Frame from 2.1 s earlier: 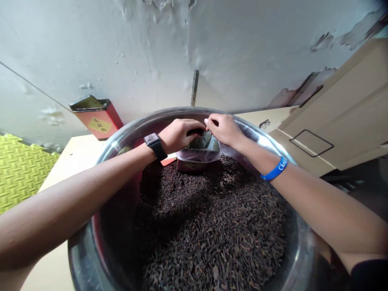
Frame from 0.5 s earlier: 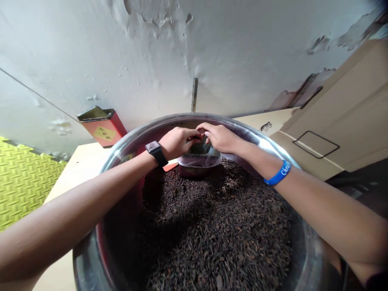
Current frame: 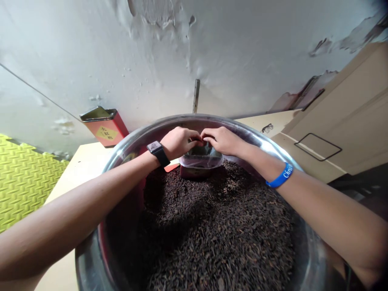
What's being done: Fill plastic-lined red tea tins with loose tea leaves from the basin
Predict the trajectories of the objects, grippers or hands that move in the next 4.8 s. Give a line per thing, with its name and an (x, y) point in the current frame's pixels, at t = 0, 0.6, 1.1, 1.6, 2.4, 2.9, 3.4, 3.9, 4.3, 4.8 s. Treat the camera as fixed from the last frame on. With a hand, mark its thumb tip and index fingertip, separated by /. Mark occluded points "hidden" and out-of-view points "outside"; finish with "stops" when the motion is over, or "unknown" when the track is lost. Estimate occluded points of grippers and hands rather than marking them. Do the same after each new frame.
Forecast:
left hand: (201, 143)/(202, 142) (197, 139)/(202, 139) (196, 140)/(204, 141) (197, 150)/(197, 152) (213, 146)/(211, 149) (220, 219)/(225, 195) (218, 211)/(225, 208) (214, 149)/(221, 144) (203, 149)/(201, 147) (205, 150)/(213, 147)
right hand: (206, 139)/(200, 142) (191, 236)/(177, 210) (207, 236)/(192, 227) (200, 166)/(185, 162) (203, 155)/(197, 155) (203, 154)/(196, 155) (204, 152)/(194, 150) (209, 142)/(202, 143) (204, 138)/(192, 137) (217, 267)/(184, 242)

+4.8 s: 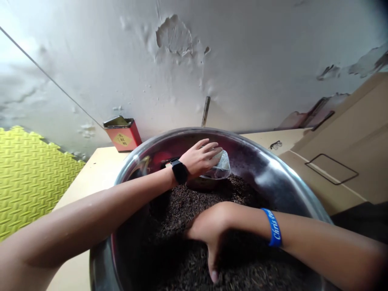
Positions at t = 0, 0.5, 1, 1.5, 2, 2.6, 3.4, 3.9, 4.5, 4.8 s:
left hand: (213, 163)/(221, 160) (207, 152)/(213, 147) (203, 150)/(208, 145) (227, 249)/(235, 212) (222, 246)/(234, 232) (228, 189)/(236, 180) (208, 159)/(213, 157) (208, 159)/(218, 152) stops
right hand: (220, 285)/(187, 255) (206, 217)/(187, 221) (208, 162)/(202, 159) (207, 159)/(201, 159) (207, 158)/(202, 158) (223, 142)/(219, 140) (210, 148)/(202, 150) (183, 219)/(181, 189) (184, 211)/(178, 189) (179, 215)/(177, 193)

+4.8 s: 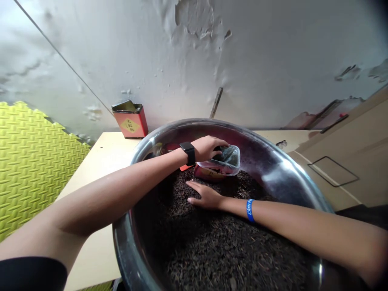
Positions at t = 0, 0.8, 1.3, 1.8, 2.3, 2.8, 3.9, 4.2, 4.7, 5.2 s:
left hand: (222, 154)/(230, 147) (222, 155)/(230, 150) (222, 154)/(229, 150) (223, 154)/(230, 151) (223, 153)/(229, 150) (223, 153)/(230, 150) (223, 154)/(229, 152) (224, 152)/(228, 153) (225, 149)/(231, 145) (214, 139)/(220, 140)
right hand: (189, 203)/(186, 183) (206, 202)/(196, 190) (196, 201)/(194, 202) (183, 196)/(183, 207) (172, 200)/(173, 206) (174, 212)/(177, 219) (217, 206)/(206, 193) (204, 231)/(195, 209) (201, 235)/(204, 226) (214, 150)/(212, 147)

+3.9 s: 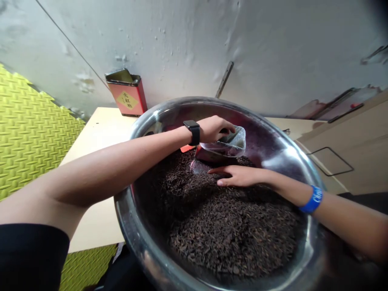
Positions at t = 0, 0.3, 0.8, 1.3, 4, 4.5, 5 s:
plastic-lined red tea tin: (222, 146) (222, 145) (221, 144) (220, 144) (216, 139) stops
left hand: (229, 136)/(235, 134) (230, 134)/(233, 135) (232, 130)/(239, 126) (221, 119)/(227, 121) (215, 117)/(205, 119) stops
right hand: (218, 185)/(207, 174) (204, 207)/(195, 188) (201, 211)/(204, 203) (220, 130)/(217, 128) (235, 165)/(228, 152) (230, 168)/(222, 157) (236, 160)/(234, 158)

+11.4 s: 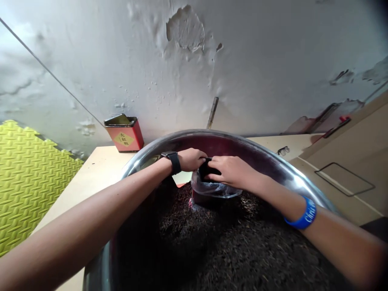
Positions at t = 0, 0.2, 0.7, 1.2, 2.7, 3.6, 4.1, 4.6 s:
right hand: (207, 174)/(211, 171) (206, 179)/(204, 178) outside/(203, 259) (203, 191)/(206, 186) (197, 242)/(194, 226) (194, 280)/(182, 256) (204, 290)/(198, 279) (198, 213)/(198, 205)

